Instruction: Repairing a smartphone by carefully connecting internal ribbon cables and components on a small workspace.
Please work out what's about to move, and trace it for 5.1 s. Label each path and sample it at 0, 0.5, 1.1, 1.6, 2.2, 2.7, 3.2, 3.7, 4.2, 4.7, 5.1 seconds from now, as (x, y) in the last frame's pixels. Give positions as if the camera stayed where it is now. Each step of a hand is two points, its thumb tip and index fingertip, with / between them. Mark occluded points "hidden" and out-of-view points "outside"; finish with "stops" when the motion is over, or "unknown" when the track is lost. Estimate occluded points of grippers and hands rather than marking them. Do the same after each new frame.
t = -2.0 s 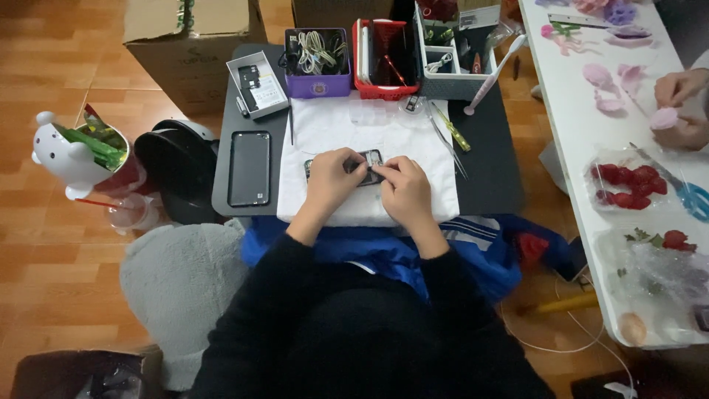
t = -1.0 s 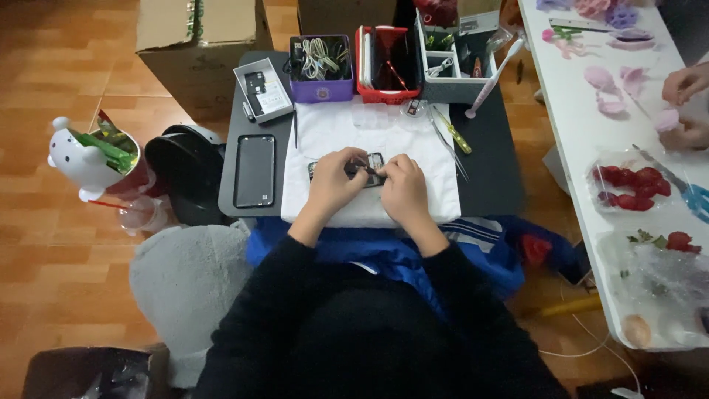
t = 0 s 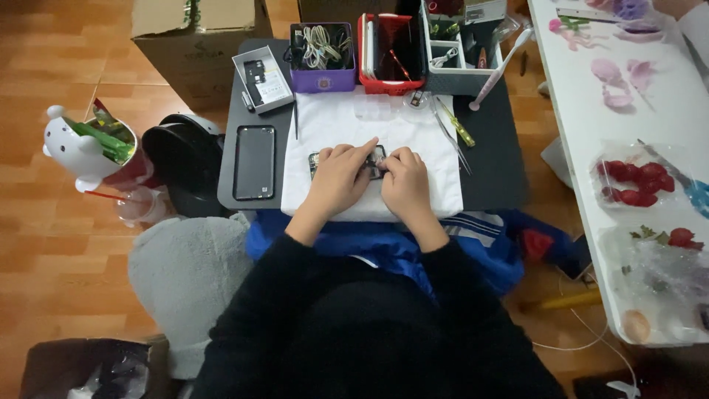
left hand: (364, 172)/(376, 142) (335, 159)/(337, 155) (323, 167)/(331, 154) (332, 170)/(341, 154) (333, 171)/(333, 160) (333, 171)/(331, 162) (336, 168)/(328, 167) (330, 168)/(325, 167) (327, 170)/(337, 155) (327, 167)/(328, 164) (331, 168)/(328, 167)

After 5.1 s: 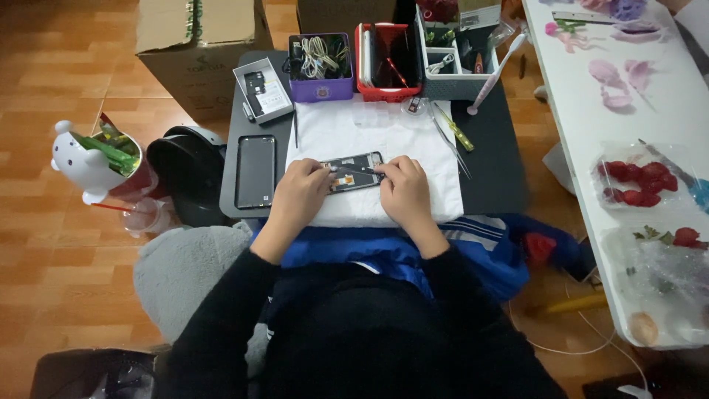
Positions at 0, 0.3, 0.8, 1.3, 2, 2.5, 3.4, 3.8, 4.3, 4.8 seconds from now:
left hand: (330, 176)/(328, 174) (331, 177)/(328, 174) (334, 178)/(326, 179) (338, 179)/(324, 178) (346, 189)/(323, 185) (346, 189)/(323, 186) (346, 190)/(323, 186) (346, 190)/(324, 181) (344, 191)/(325, 167) (329, 173)/(331, 169)
right hand: (391, 177)/(376, 173) (391, 177)/(377, 176) (394, 178)/(381, 179) (396, 178)/(382, 180) (390, 178)/(382, 180) (388, 178)/(378, 181) (402, 165)/(386, 168) (377, 167)/(383, 160) (377, 168)/(385, 160) (373, 169)/(378, 162)

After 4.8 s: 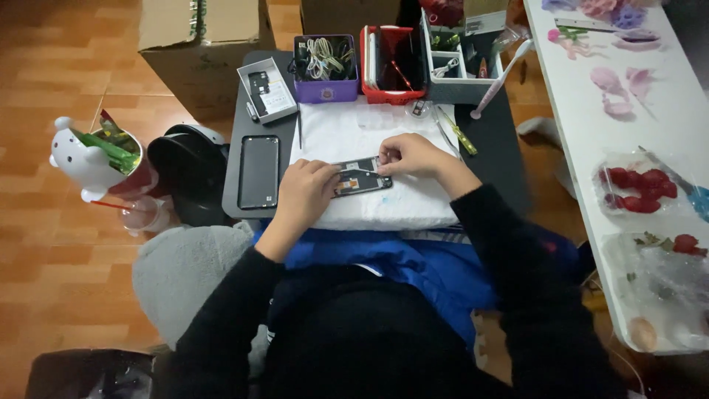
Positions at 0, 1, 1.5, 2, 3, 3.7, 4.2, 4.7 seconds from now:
left hand: (335, 176)/(337, 172) (337, 178)/(341, 176) (339, 178)/(341, 176) (340, 179)/(340, 176) (340, 179)/(340, 177) (384, 199)/(378, 178) (341, 196)/(336, 181) (335, 197)/(333, 185)
right hand: (379, 173)/(384, 166) (379, 171)/(382, 165) (380, 174)/(382, 168) (379, 173)/(381, 170) (381, 173)/(383, 170) (380, 168)/(384, 165) (374, 164)/(368, 156) (337, 188)/(336, 177)

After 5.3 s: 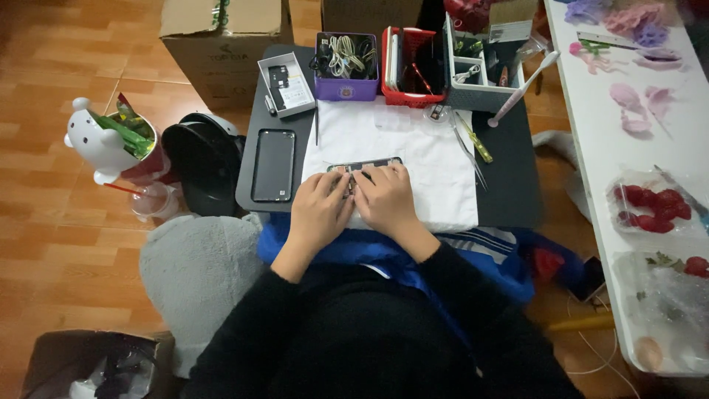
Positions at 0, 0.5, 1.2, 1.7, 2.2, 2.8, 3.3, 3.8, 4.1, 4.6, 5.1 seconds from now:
left hand: (354, 194)/(351, 176) (356, 192)/(349, 173) (357, 194)/(351, 179) (358, 199)/(353, 183) (344, 201)/(340, 188) (344, 196)/(340, 189) (344, 199)/(339, 191) (345, 197)/(338, 191) (340, 186)/(339, 179) (316, 175)/(324, 167) (317, 171)/(325, 164)
right hand: (357, 185)/(353, 173) (362, 184)/(355, 173) (363, 183)/(355, 172) (358, 185)/(350, 170) (342, 182)/(340, 173) (347, 186)/(349, 179) (334, 177)/(339, 173) (360, 164)/(358, 166) (398, 162)/(389, 157) (404, 169)/(391, 157) (390, 175)/(380, 168)

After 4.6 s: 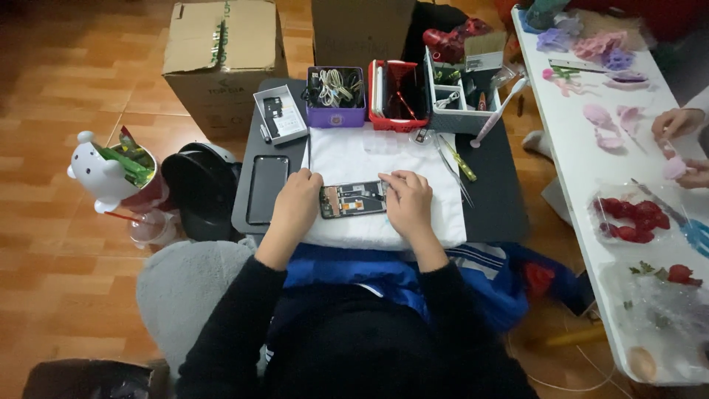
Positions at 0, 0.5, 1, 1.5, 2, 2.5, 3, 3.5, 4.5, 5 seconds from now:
left hand: (309, 196)/(316, 188) (310, 192)/(317, 186) (317, 193)/(322, 189) (320, 193)/(325, 188) (334, 194)/(340, 181) (345, 196)/(350, 188) (351, 186)/(350, 185) (358, 184)/(357, 183) (352, 181)/(352, 177) (353, 180)/(353, 178)
right hand: (392, 188)/(380, 177) (380, 194)/(370, 188) (382, 190)/(377, 184) (383, 189)/(378, 184) (380, 191)/(374, 185) (376, 193)/(373, 186) (379, 191)/(375, 184) (370, 197)/(371, 184) (385, 180)/(379, 171) (385, 185)/(379, 176)

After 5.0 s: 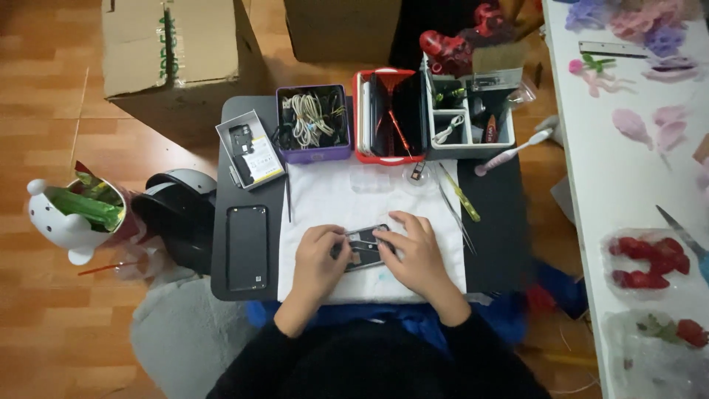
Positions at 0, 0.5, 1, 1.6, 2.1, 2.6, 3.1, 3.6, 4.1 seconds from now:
black motherboard cover: (241, 140) (241, 140) (241, 140) hidden hidden hidden (257, 159) stops
SIM card tray: (418, 171) (418, 171) (418, 171) (418, 171) (418, 171) (418, 171) (418, 171) (418, 171) (426, 195)
left hand: (345, 241)/(345, 239) (353, 235)/(354, 232) (270, 165)/(252, 163) (260, 165)/(254, 160) (266, 172)/(263, 156) (247, 165)/(246, 152) (236, 168)/(240, 157) (325, 213)/(327, 206) (364, 223)/(366, 213)
right hand: (381, 245)/(374, 234) (395, 242)/(388, 228) (400, 242)/(395, 226) (364, 242)/(360, 239) (366, 233)/(367, 233) (364, 234)/(364, 230) (379, 237)/(375, 227) (431, 216)/(431, 208) (422, 215)/(427, 206)

